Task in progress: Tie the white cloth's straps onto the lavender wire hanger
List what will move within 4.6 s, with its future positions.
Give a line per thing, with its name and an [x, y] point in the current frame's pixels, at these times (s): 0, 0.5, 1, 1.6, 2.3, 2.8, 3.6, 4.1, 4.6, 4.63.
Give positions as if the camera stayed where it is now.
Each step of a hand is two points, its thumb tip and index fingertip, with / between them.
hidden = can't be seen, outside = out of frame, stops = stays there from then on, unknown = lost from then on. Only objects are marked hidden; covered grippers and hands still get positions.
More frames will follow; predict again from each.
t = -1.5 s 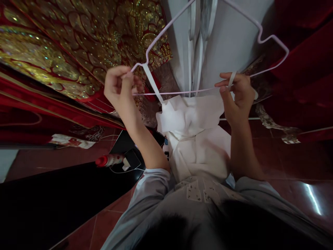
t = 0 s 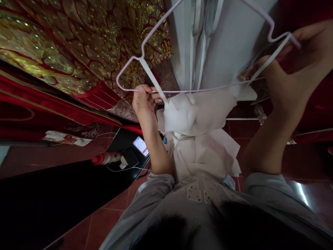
white cloth garment with straps: [200, 131] [198, 133] [197, 133] [195, 134] [194, 133] [192, 135] [194, 135] [198, 131] [198, 135] [198, 135]
left hand: [140, 83]/[150, 94] [136, 81]/[148, 93] [138, 80]/[149, 94] [147, 86]/[156, 93] [109, 99]/[117, 83] [149, 89]/[157, 93] [142, 87]/[153, 96] [145, 87]/[154, 98] [150, 87]/[156, 97] [150, 88]/[156, 97]
right hand: [259, 65]/[275, 44] [240, 71]/[266, 55] unknown

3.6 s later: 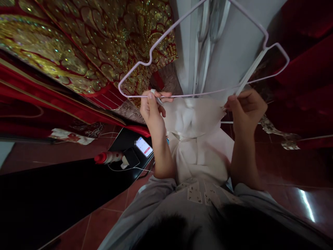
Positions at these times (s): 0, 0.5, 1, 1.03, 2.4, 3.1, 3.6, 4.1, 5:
lavender wire hanger: [207, 54] [211, 54] [215, 53] [216, 54] [220, 54] [217, 53] [216, 53] [214, 53] [213, 53]
left hand: [149, 89]/[158, 98] [151, 88]/[159, 99] [156, 89]/[161, 99] [156, 90]/[161, 99] [147, 76]/[143, 71] [154, 87]/[161, 95] [155, 87]/[159, 98] [156, 90]/[159, 97] [174, 101]/[178, 102]
right hand: [229, 95]/[232, 100] [305, 65]/outside [217, 96]/[215, 87] [218, 96]/[215, 87] [223, 94]/[228, 79] [278, 76]/[303, 57] [260, 73]/[287, 54] unknown

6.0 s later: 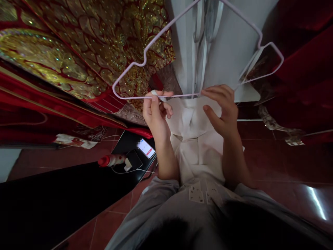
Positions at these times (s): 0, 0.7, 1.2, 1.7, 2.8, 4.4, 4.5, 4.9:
lavender wire hanger: [202, 53] [203, 52] [207, 53] [211, 53] [219, 50] [210, 52] [213, 53] [213, 54]
left hand: [155, 93]/[162, 97] [156, 93]/[161, 100] [156, 92]/[161, 100] [161, 94]/[166, 100] [155, 72]/[144, 73] [153, 92]/[152, 98] stops
right hand: [205, 107]/[202, 94] [232, 95]/[231, 102] unknown

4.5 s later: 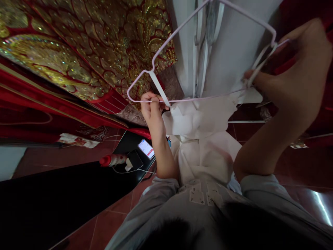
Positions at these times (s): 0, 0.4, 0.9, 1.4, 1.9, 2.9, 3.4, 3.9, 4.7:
lavender wire hanger: [213, 56] [213, 56] [211, 56] [208, 56] [210, 55] [206, 55] [209, 56] [208, 56] [214, 54]
white cloth garment with straps: [201, 138] [201, 136] [199, 138] [197, 139] [194, 137] [197, 138] [198, 137] [201, 134] [196, 138]
left hand: [154, 93]/[154, 99] [155, 94]/[153, 99] [155, 96]/[159, 97] [137, 105]/[158, 99] [128, 100]/[133, 96] [159, 95]/[161, 99] [158, 95]/[160, 99] [158, 95]/[159, 100] [128, 101]/[125, 97]
right hand: [240, 81]/[276, 55] [243, 75]/[261, 40] [208, 102]/[205, 97] [209, 100]/[205, 97] [210, 100]/[206, 95] [236, 94]/[243, 92] [246, 77]/[248, 70] [245, 60]/[247, 39] [209, 105]/[209, 101]

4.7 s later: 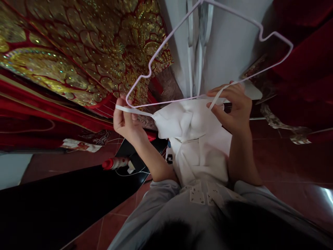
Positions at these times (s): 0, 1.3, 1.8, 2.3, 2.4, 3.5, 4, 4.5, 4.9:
lavender wire hanger: [207, 54] [203, 54] [201, 55] [206, 56] [206, 55] [205, 56] [202, 56] [197, 56] [194, 56]
white cloth garment with straps: [195, 138] [197, 136] [201, 134] [197, 136] stops
left hand: [126, 104]/[123, 100] [148, 93]/[157, 102] [144, 92]/[155, 104] [148, 94]/[157, 104] [148, 95]/[158, 104] [151, 100]/[148, 91] [119, 96]/[123, 81] [154, 97]/[161, 99] [159, 94]/[161, 101]
right hand: [206, 105]/[205, 100] [218, 98]/[221, 87] [261, 63]/[276, 39] [238, 80]/[254, 69] [217, 98]/[220, 87] [206, 105]/[204, 93] [206, 106]/[203, 94] [208, 106]/[205, 94] [234, 92]/[245, 86]

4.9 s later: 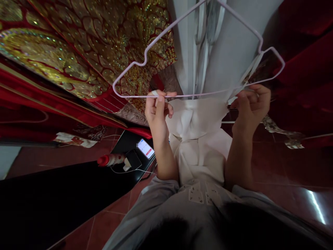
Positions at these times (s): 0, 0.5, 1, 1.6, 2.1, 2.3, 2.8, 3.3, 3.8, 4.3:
lavender wire hanger: [202, 54] [203, 55] [214, 53] [206, 55] [212, 55] [207, 56] [215, 53] [211, 54] [206, 56] [209, 55]
left hand: [163, 91]/[164, 98] [162, 91]/[163, 99] [168, 92]/[169, 99] [131, 96]/[113, 88] [147, 71]/[145, 69] [137, 88]/[138, 86] [149, 87]/[158, 98] [149, 90]/[157, 99] [161, 97]/[167, 98] [103, 93]/[109, 71]
right hand: [237, 94]/[248, 88] [241, 76]/[249, 46] [232, 101]/[224, 88] [209, 111]/[213, 105] [213, 108]/[217, 103] [208, 109]/[215, 92] [285, 78]/[315, 58] [234, 80]/[268, 37] [205, 104]/[201, 95] [212, 102]/[207, 97]

